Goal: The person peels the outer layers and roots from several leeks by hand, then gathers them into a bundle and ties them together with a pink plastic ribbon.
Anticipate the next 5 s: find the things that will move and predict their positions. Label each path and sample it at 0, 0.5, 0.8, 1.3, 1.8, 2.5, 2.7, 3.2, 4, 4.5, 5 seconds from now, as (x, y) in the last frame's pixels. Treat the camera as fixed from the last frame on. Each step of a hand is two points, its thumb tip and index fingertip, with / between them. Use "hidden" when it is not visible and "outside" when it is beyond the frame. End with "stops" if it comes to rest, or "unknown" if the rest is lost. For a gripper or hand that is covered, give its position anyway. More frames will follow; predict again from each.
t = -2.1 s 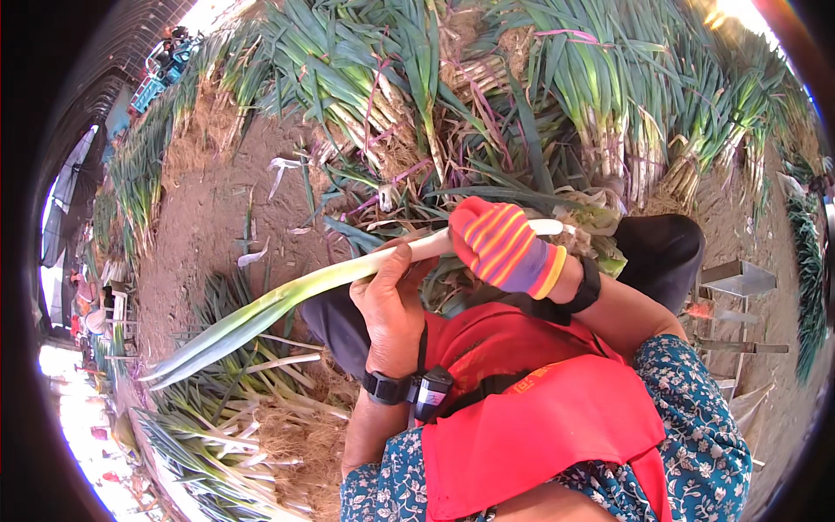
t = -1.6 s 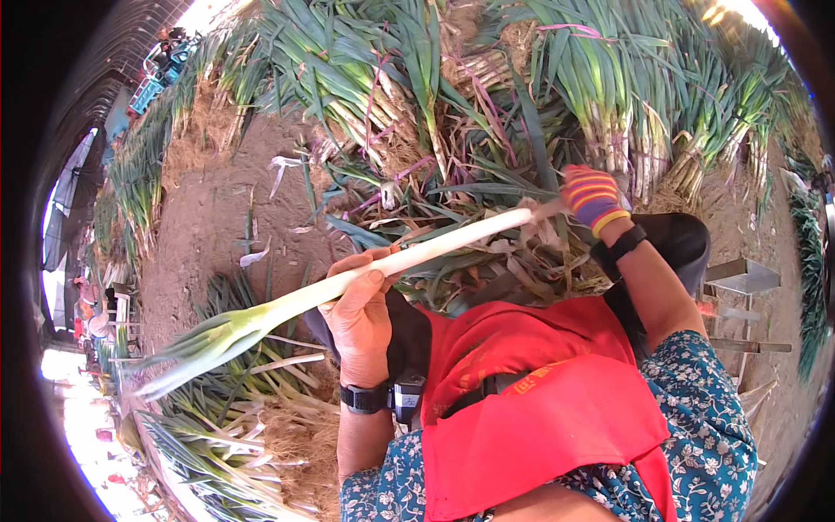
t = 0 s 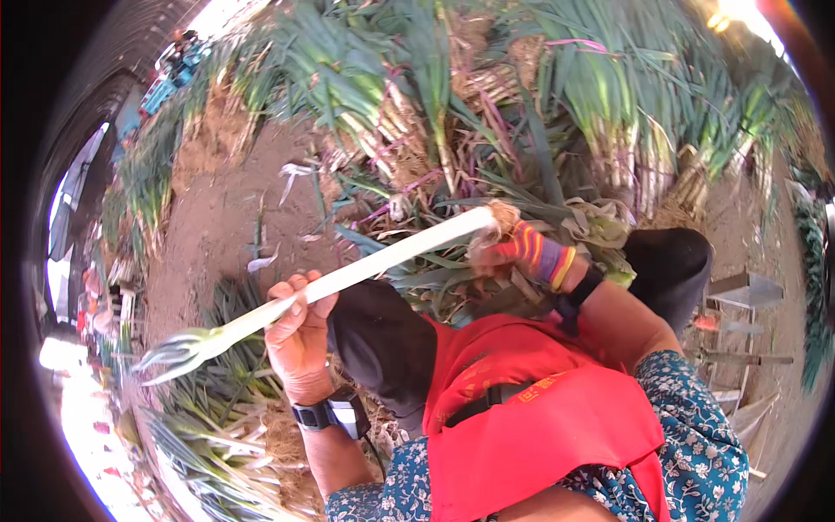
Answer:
peeled leek: (337, 281) (216, 398) hidden hidden hidden hidden hidden hidden hidden hidden hidden
leek with long green leaves: (437, 111) (437, 111) (437, 111) (437, 111) (425, 112) (383, 160) (392, 166) (390, 174) (394, 163) (391, 194) (342, 175)
left hand: (298, 308)/(288, 296) (193, 406)/(195, 398) (194, 420)/(193, 414) (403, 193)/(412, 194) (419, 186)/(424, 185) (418, 156)/(415, 156) (420, 164)/(413, 162) (409, 179)/(402, 165) (398, 167)/(404, 159) (383, 174)/(384, 167) (346, 169)/(368, 171)
right hand: (487, 256)/(480, 244) (528, 231)/(524, 220) (494, 249)/(489, 225) (455, 194)/(460, 185) (434, 198)/(427, 190) (496, 253)/(492, 232) (445, 209)/(447, 175) (456, 237)/(466, 214) (429, 203)/(424, 179) (409, 208)/(411, 190) (576, 247)/(578, 222)

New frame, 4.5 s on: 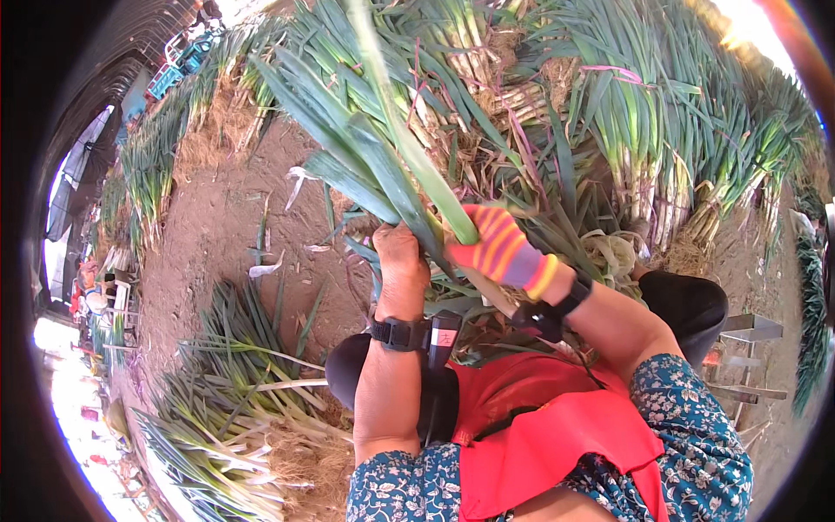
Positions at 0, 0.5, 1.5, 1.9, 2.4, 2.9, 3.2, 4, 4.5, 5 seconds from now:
leek with long green leaves: (428, 235) (377, 213) (405, 217) (391, 223) (353, 262) (290, 287) (334, 261) (343, 245) (346, 254) (343, 261)
left hand: (414, 206)/(414, 197) (379, 204)/(401, 205) (411, 216)/(421, 207) (403, 215)/(413, 212) (359, 234)/(371, 234) (288, 273)/(291, 272) (332, 248)/(340, 248) (358, 232)/(367, 240) (359, 236)/(367, 245) (356, 240)/(365, 248)
right hand: (445, 250)/(446, 228) (597, 284)/(600, 258) (465, 246)/(464, 229) (459, 262)/(455, 256) (546, 259)/(535, 251) (525, 287)/(515, 265) (508, 283)/(517, 264) (500, 294)/(502, 287) (495, 289)/(496, 269) (499, 280)/(493, 262)

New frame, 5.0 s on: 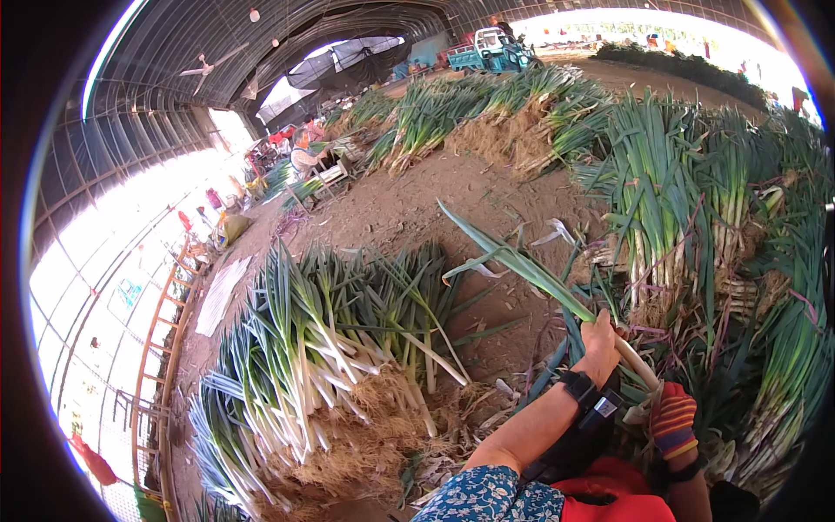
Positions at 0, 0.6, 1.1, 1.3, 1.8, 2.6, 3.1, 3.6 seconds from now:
leek with long green leaves: (583, 313) (583, 312) (574, 313) (593, 321) (593, 322) (591, 350) (538, 317) (399, 308)
left hand: (604, 308)/(603, 317) (601, 306)/(601, 316) (577, 297)/(578, 307) (595, 299)/(596, 310) (591, 292)/(595, 311) (616, 329)/(614, 353) (533, 286)/(536, 306) (406, 292)/(407, 302)
right hand: (656, 404)/(662, 389) (679, 398)/(688, 393) (714, 402)/(726, 385) (661, 399)/(680, 375) (647, 393)/(653, 391) (686, 451)/(687, 454) (647, 425)/(656, 401) (619, 430)/(616, 423)

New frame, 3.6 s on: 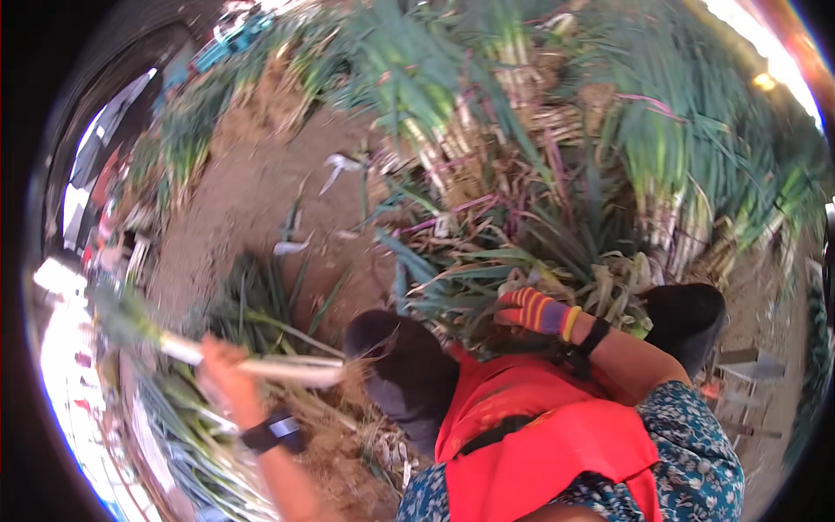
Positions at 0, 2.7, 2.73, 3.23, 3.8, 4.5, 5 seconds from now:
large armful of leek peelings: (522, 281) (544, 283) (543, 282) (547, 281) (511, 313) (522, 327) (515, 296)
left hand: (209, 339)/(217, 347) (486, 275)/(478, 270) (490, 280)/(481, 273) (477, 332)/(469, 341) (494, 348)/(493, 347) (487, 368)/(487, 365) (483, 339)/(477, 338)
right hand: (504, 321)/(496, 315) (571, 291)/(577, 292) (571, 291)/(576, 291) (588, 302)/(617, 295) (592, 350)/(596, 345) (595, 359)/(597, 360) (562, 321)/(566, 324)

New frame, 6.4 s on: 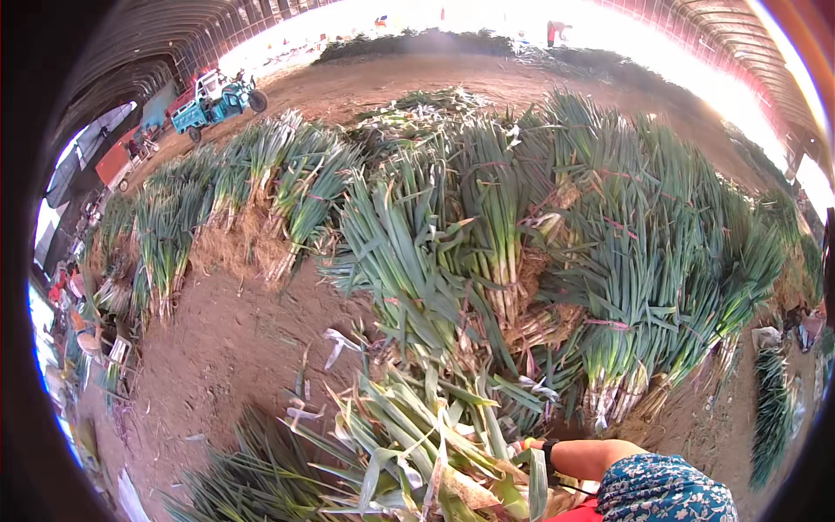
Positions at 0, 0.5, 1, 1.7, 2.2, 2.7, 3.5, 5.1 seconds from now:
large armful of leek peelings: (437, 450) (477, 349) (439, 61) hidden hidden hidden hidden hidden
small bunch of leek leaves and peelings: hidden hidden hidden (490, 465) (490, 465) (490, 465) (515, 484) (501, 466)
left hand: (292, 285)/(289, 265) (303, 183)/(297, 176) (401, 314)/(402, 318) (394, 494)/(395, 496) (485, 481)/(478, 477) (407, 451)/(382, 455) (442, 458)/(434, 455) (514, 486)/(509, 480)
right hand: (489, 399)/(487, 401) (508, 330)/(501, 335) (539, 317)/(543, 318) (540, 471)/(541, 471) (569, 420)/(578, 397) (514, 377)/(527, 354) (585, 501)/(587, 497) (524, 473)/(518, 463)

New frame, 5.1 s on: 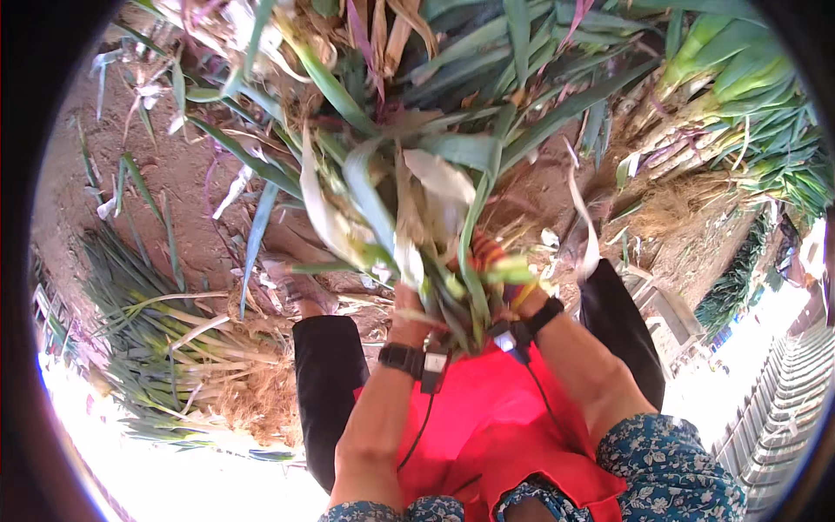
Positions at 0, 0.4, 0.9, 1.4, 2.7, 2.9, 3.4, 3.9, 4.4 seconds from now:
small bunch of leek leaves and peelings: (417, 222) (313, 292) (281, 426) hidden hidden hidden hidden hidden hidden
left hand: (445, 282)/(435, 259) (368, 346)/(365, 306) (227, 512)/(203, 442) unknown
right hand: (468, 263)/(457, 228) (368, 382)/(384, 267) (402, 419)/(389, 381) unknown

